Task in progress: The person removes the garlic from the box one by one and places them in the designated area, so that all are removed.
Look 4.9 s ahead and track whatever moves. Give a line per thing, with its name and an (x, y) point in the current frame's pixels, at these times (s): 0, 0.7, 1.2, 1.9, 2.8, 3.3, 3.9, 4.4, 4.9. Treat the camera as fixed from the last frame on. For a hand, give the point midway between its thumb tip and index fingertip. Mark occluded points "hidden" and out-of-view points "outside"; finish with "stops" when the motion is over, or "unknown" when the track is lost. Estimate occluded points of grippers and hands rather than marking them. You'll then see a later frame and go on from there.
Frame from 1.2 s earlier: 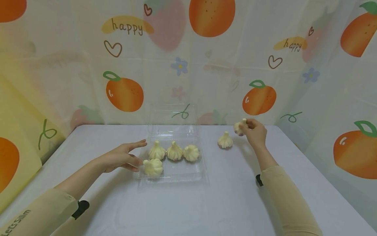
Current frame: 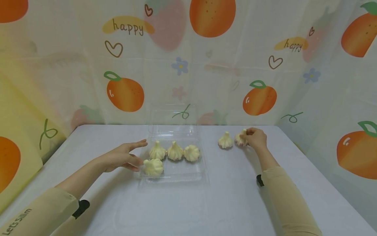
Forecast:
right hand: (239, 133) (237, 135) (237, 135) (237, 134) (232, 120) (204, 123) (171, 142) (154, 149) (145, 157)

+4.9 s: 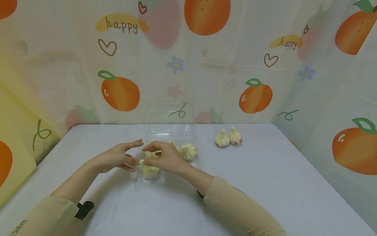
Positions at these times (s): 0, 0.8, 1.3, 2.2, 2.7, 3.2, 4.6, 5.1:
white garlic bulb: (150, 168) (149, 168) (148, 167) (151, 165) (154, 156) (167, 141) (214, 118) (227, 115)
right hand: (140, 157) (140, 163) (143, 166) (145, 165) (148, 155) (161, 140) (209, 115) (223, 113)

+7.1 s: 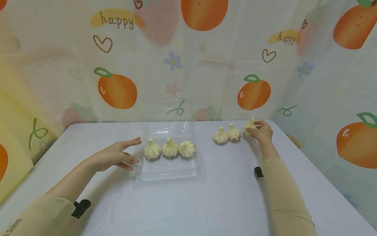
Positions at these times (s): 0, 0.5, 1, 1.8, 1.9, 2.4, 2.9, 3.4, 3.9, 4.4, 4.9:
white garlic bulb: (250, 129) (248, 132) (248, 133) (245, 133) stops
right hand: (246, 126) (245, 129) (244, 130) (244, 130) (244, 130) (243, 128) (246, 118) (222, 112) (195, 121) (181, 134) (176, 140)

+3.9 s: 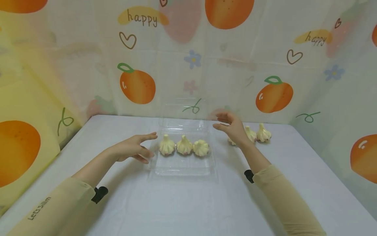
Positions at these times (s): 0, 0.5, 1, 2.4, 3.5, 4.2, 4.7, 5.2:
white garlic bulb: (201, 148) (201, 148) (201, 148) (200, 148) (199, 147) (200, 144) (202, 139) (208, 135)
right hand: (211, 120) (197, 132) (191, 138) (192, 145) (191, 141) (194, 138) (196, 133) (203, 129)

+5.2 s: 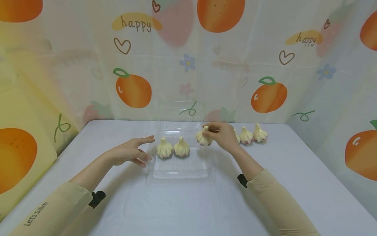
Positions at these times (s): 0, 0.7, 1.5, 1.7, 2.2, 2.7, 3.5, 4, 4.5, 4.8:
white garlic bulb: (204, 136) (214, 134) (229, 134) (232, 136) (237, 140) (237, 148) (237, 152) stops
right hand: (199, 130) (209, 126) (224, 126) (227, 128) (233, 134) (233, 142) (232, 147) stops

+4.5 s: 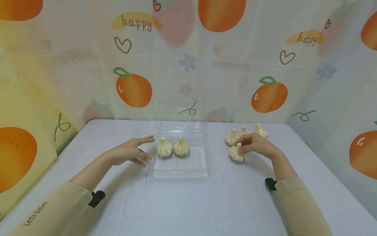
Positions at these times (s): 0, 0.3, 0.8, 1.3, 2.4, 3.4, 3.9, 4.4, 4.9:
right hand: (232, 149) (232, 149) (232, 150) (232, 148) (214, 120) (185, 102) (175, 123) (175, 139) (177, 146)

